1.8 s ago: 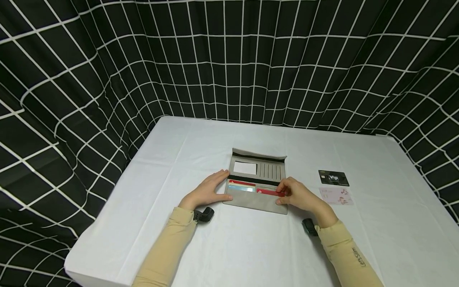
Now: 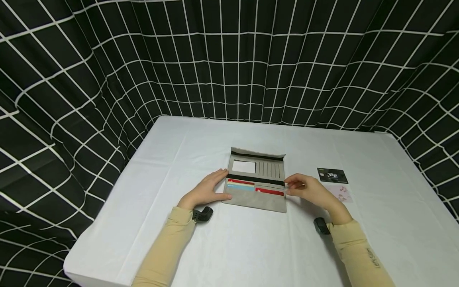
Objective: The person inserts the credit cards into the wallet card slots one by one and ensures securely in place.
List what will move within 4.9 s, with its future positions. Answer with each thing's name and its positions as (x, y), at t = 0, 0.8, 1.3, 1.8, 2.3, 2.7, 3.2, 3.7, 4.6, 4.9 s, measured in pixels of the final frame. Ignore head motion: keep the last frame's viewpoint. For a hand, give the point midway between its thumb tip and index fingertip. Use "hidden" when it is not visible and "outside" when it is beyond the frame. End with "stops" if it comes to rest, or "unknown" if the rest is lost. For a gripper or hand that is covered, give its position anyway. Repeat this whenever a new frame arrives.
pink floral card: (339, 193) (339, 193) (339, 193) (336, 193) (337, 194) (336, 194) (337, 195) (337, 194) (330, 196) (329, 196)
right hand: (290, 188) (328, 183) (342, 186) (345, 189) (346, 192) (346, 192) (346, 195) (347, 194) (341, 192) (342, 190)

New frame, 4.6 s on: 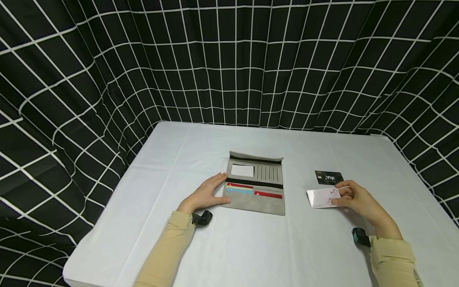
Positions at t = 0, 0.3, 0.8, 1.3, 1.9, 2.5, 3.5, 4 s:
pink floral card: (327, 198) (326, 197) (310, 188) (292, 182) (277, 179) (267, 179) (267, 183) (267, 184)
right hand: (339, 193) (339, 192) (324, 186) (307, 178) (291, 175) (280, 175) (282, 182) (284, 183)

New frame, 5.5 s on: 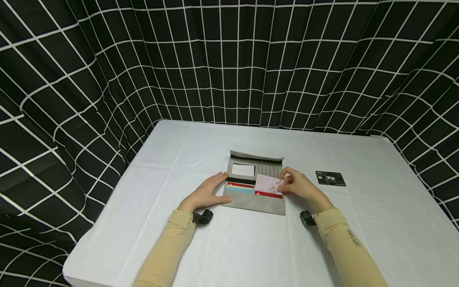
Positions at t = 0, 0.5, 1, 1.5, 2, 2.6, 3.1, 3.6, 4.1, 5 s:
right hand: (284, 185) (283, 185) (282, 186) (282, 187) (282, 188) (278, 193) (278, 194) (279, 196) stops

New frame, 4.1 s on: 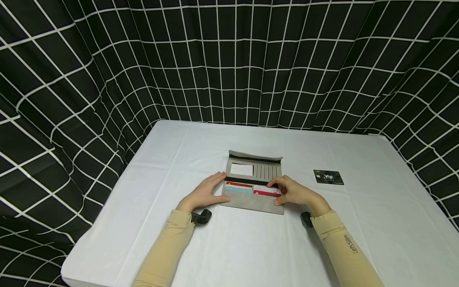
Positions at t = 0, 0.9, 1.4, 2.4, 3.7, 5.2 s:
right hand: (275, 195) (274, 196) (272, 196) (272, 197) (317, 175) (338, 175)

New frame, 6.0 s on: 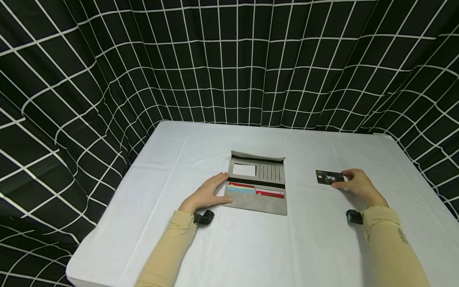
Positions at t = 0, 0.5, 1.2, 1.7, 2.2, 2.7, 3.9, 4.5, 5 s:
black VIP card: (331, 178) (331, 177) (331, 176) (326, 175) (319, 172) (305, 168) (269, 174) (264, 175) (264, 176)
right hand: (341, 179) (343, 178) (344, 175) (342, 173) (336, 171) (321, 167) (283, 170) (278, 171) (278, 173)

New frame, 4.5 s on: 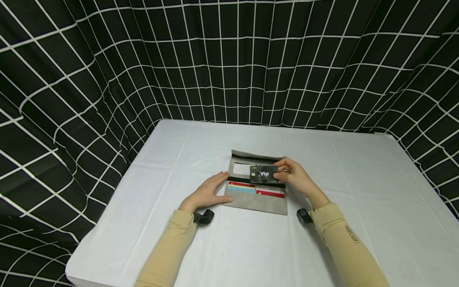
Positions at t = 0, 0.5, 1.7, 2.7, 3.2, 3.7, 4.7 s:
black VIP card: (265, 175) (265, 175) (267, 179) (271, 182) stops
right hand: (278, 170) (278, 173) (282, 179) (285, 181) (284, 181) (283, 181) (282, 189)

